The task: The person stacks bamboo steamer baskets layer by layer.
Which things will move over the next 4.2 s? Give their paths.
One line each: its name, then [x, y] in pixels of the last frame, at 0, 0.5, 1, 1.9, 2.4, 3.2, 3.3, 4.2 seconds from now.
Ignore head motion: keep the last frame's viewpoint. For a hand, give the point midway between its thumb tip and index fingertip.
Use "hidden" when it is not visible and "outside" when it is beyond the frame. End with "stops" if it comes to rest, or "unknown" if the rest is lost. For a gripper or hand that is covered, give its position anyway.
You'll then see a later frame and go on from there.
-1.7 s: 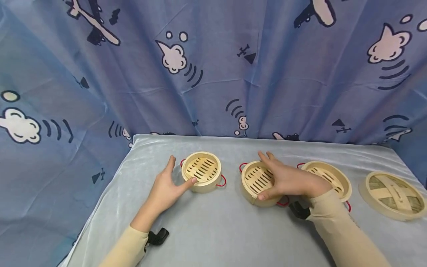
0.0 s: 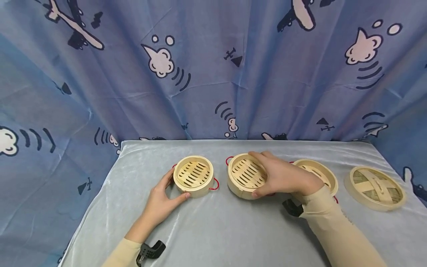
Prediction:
bamboo steamer basket with red handles: [248, 176] [239, 173] [221, 169] [205, 168] [197, 167] [191, 166] stops
right hand: [257, 172] [248, 170] [231, 166] [214, 164] [206, 163] [200, 162] stops

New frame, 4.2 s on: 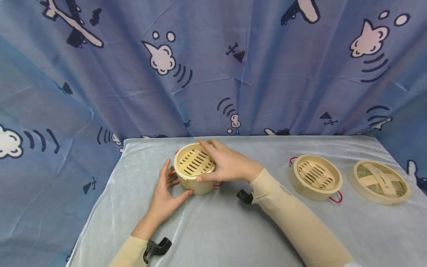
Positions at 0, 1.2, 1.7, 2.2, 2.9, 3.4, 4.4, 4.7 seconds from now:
right hand: [204, 157] [255, 155] [276, 157] [295, 162] [314, 169] [319, 170] [322, 169] [320, 167]

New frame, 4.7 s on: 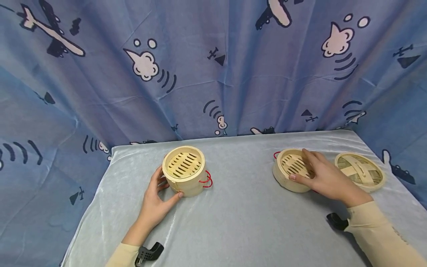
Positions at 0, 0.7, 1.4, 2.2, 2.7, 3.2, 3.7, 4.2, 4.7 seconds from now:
bamboo steamer basket with red handles: [294, 170] [279, 166] [254, 166] [233, 162] [214, 159] [200, 157] [189, 156] [182, 156] [180, 156]
right hand: [303, 161] [287, 156] [262, 156] [240, 152] [221, 150] [207, 148] [195, 146] [187, 146] [185, 148]

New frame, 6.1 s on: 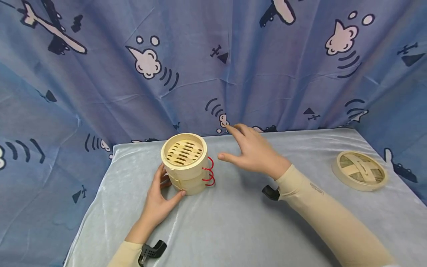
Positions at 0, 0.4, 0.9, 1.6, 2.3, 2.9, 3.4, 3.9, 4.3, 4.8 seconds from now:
woven bamboo steamer lid: [360, 171] [360, 171] [360, 171] [360, 171] [360, 171] [360, 171] [360, 171] [361, 170] [359, 170] [351, 166]
right hand: [230, 140] [245, 143] [258, 143] [279, 148] [306, 155] [330, 155] [348, 159] [354, 163] [354, 162] [350, 157]

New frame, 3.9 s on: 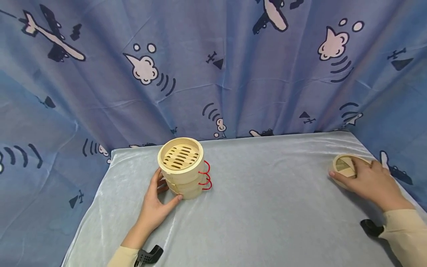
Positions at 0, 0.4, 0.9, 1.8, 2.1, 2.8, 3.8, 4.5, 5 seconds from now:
woven bamboo steamer lid: [357, 173] [354, 173] [346, 169] [312, 158] [305, 157] [281, 154] [257, 152] [237, 146] [224, 141]
right hand: [350, 165] [350, 165] [346, 159] [308, 151] [302, 150] [278, 149] [254, 151] [236, 145] [223, 140]

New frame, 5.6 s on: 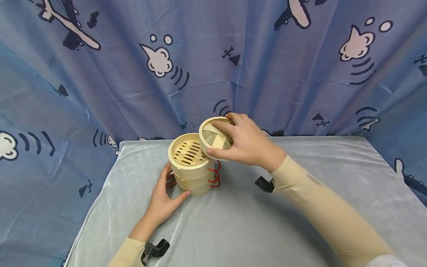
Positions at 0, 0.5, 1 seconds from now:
woven bamboo steamer lid: [219, 137] [204, 140] [191, 143]
right hand: [216, 139] [203, 141] [189, 144]

